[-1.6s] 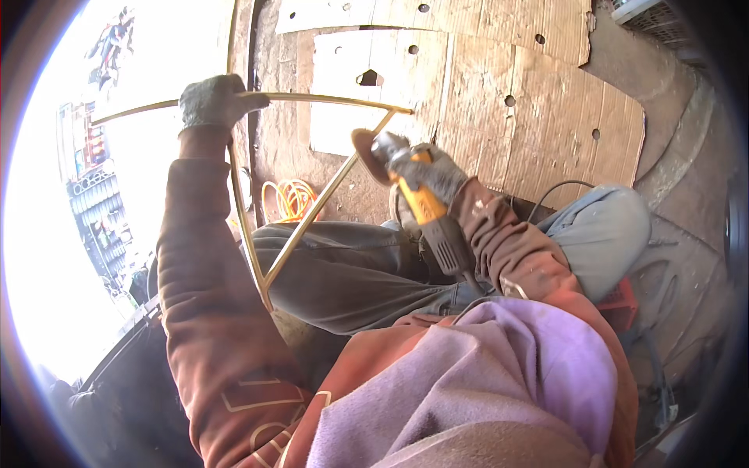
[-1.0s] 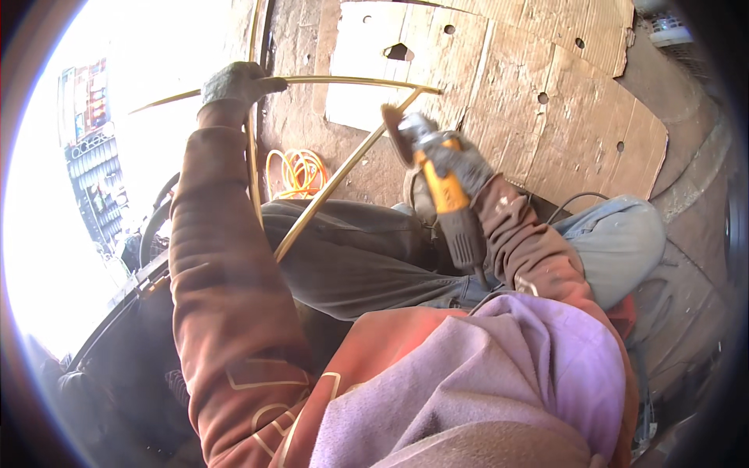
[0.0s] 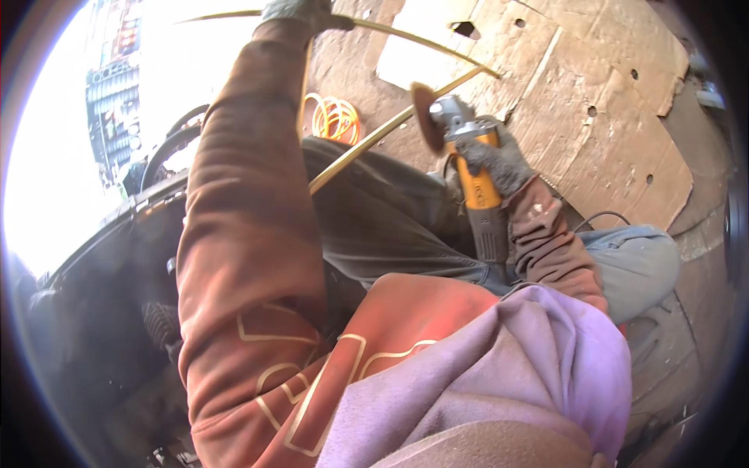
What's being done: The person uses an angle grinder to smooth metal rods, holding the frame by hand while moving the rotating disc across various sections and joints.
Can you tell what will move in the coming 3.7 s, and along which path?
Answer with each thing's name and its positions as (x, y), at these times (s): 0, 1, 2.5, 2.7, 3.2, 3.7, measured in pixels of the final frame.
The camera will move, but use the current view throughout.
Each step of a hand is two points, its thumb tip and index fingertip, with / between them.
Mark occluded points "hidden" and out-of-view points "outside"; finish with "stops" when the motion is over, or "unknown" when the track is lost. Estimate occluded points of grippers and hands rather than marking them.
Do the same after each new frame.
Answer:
yellow angle grinder: (477, 185) (438, 205) (584, 217) (659, 247) (656, 246) (682, 270)
gold metal rod frame: (363, 25) (361, 29) (398, 141) (394, 146) (378, 120) outside
left hand: (357, 27)/(323, 22) (349, 34)/(329, 25) outside outside outside outside
right hand: (456, 154)/(458, 131) (404, 208)/(403, 171) (606, 169)/(594, 162) (698, 227)/(681, 187) (709, 251)/(675, 192) (706, 270)/(681, 214)

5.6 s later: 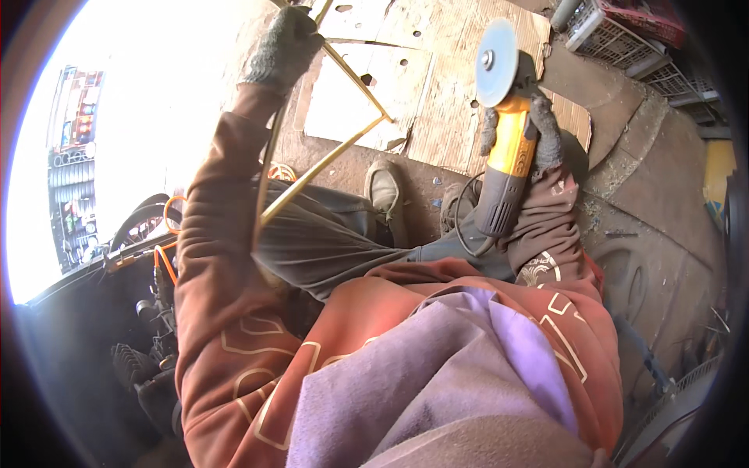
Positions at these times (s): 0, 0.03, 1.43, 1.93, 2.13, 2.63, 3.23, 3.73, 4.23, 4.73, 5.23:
yellow angle grinder: (509, 152) (506, 150) (413, 178) (425, 156) (424, 161) (429, 159) (434, 158) (434, 153) (432, 152) (431, 158) (429, 164)
gold metal rod frame: (337, 61) (335, 61) (319, 49) (326, 46) (332, 47) (328, 41) (331, 40) (323, 39) (322, 38) (304, 39) (307, 64)
left hand: (321, 32)/(309, 27) (320, 33)/(307, 28) (343, 44)/(344, 34) (347, 40)/(347, 29) (352, 41)/(351, 29) (349, 37)/(352, 37) (353, 36)/(356, 36) (346, 32)/(350, 32) (345, 31)/(348, 30) (327, 32)/(330, 31) (283, 41)/(286, 37)
right hand: (542, 100)/(496, 98) (535, 99)/(490, 98) (377, 159)/(393, 151) (396, 133)/(397, 134) (396, 137)/(396, 138) (402, 131)/(401, 132) (408, 129)/(410, 132) (408, 126)/(410, 130) (406, 125)/(409, 129) (407, 130)/(409, 133) (403, 138)/(407, 141)

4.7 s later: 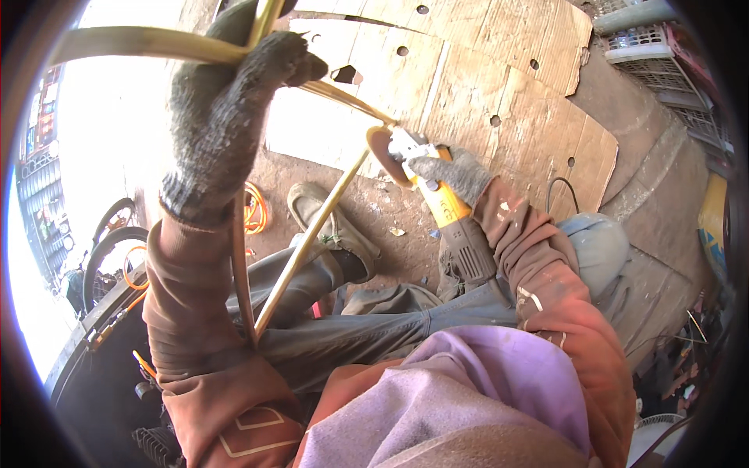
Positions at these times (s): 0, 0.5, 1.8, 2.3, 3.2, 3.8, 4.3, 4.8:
yellow angle grinder: (442, 204) (439, 211) (449, 202) (440, 230) (430, 215) (404, 253) (400, 263) (392, 273)
gold metal rod frame: (248, 55) (260, 83) (323, 244) (298, 280) (284, 71) (247, 88) (261, 79) (258, 81)
left hand: (296, 41)/(302, 27) (211, 53)/(223, 33) (392, 57)/(368, 33) (374, 35)/(354, 42) (261, 17)/(267, 19) (204, 64)/(217, 65) (221, 48)/(232, 40) (217, 49)/(232, 44)
right hand: (413, 164)/(413, 163) (407, 176)/(409, 171) (419, 170)/(410, 163) (396, 213)/(392, 186) (393, 191)/(399, 177) (378, 228)/(374, 192) (368, 241)/(375, 206) (361, 253)/(365, 217)

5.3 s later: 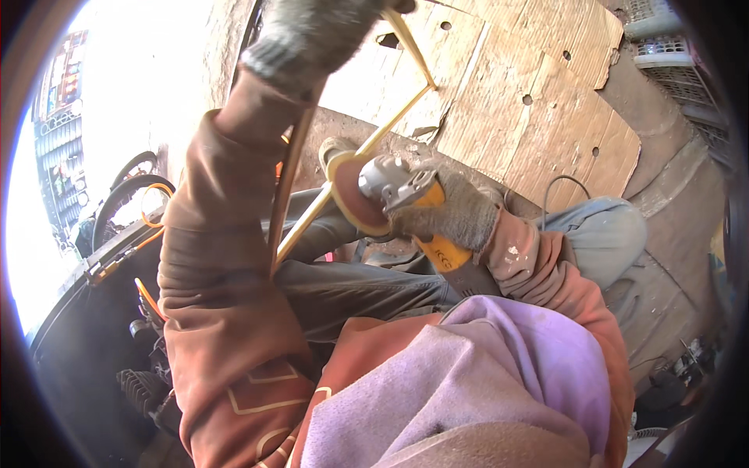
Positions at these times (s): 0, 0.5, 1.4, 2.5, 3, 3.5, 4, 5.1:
yellow angle grinder: (433, 236) (444, 231) (470, 202) (436, 227) (416, 239) (412, 254) (389, 266) (417, 241)
gold metal rod frame: (392, 122) (494, 4) (351, 185) (413, 125) (372, 147) (370, 145) (352, 153) (370, 134)
left hand: outside (510, 31)/(475, 13) (514, 27)/(481, 3) (496, 20)/(478, 10) outside outside outside outside
right hand: (400, 206)/(402, 186) (407, 195)/(399, 177) (435, 167)/(427, 151) (399, 197)/(392, 174) (375, 224)/(382, 182) (373, 237)/(378, 189) (360, 258)/(358, 221) (384, 229)/(381, 195)

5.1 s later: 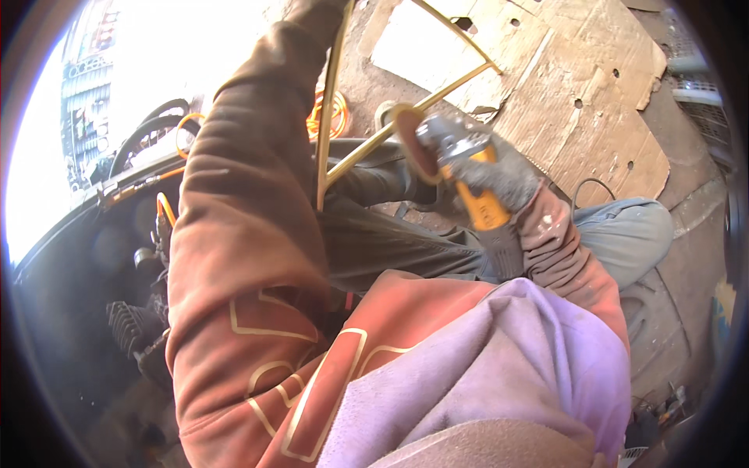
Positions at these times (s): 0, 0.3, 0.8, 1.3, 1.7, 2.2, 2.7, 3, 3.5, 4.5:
yellow angle grinder: (474, 197) (468, 193) (489, 179) (481, 180) (475, 179) (488, 163) (496, 144) (481, 153) (496, 143) (444, 157)
gold metal rod frame: (427, 103) (418, 105) (374, 1) (363, 15) (361, 20) (376, 2) (372, 6) (352, 20) (357, 18) (372, 91)
left hand: outside outside outside outside outside/(335, 2) outside outside outside/(327, 2) outside outside
right hand: (447, 177)/(442, 150) (444, 175)/(442, 145) (459, 153)/(452, 128) (452, 157)/(446, 138) (452, 152)/(456, 135) (468, 134)/(469, 119) (486, 114)/(484, 106) (475, 113)/(469, 106) (493, 106)/(487, 101) (418, 193)/(421, 139)

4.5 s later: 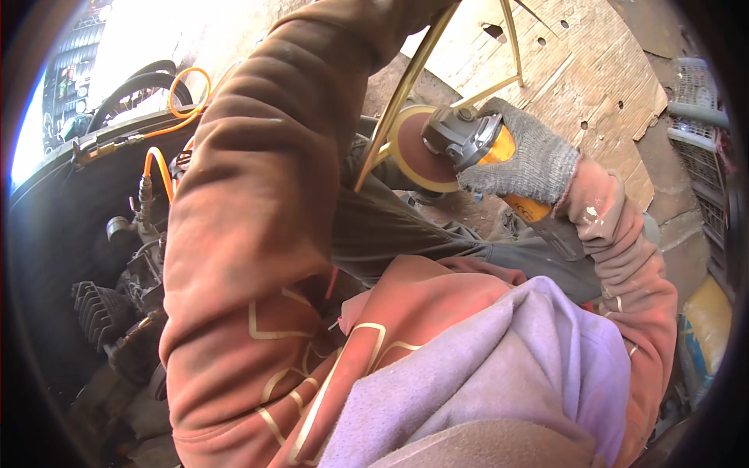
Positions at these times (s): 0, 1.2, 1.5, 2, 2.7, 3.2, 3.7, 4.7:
yellow angle grinder: (491, 152) (503, 155) (524, 152) (518, 155) (525, 139) (527, 142) (511, 168) (505, 173)
gold metal rod frame: (412, 73) (428, 90) (436, 90) (440, 91) (452, 94) (447, 91) (436, 87) (429, 83)
right hand: (466, 182)/(465, 130) (476, 183)/(486, 123) (497, 175)/(503, 126) (491, 185)/(503, 125) (496, 175)/(508, 122) (496, 172)/(504, 126) (484, 200)/(497, 143) (480, 212)/(488, 142)

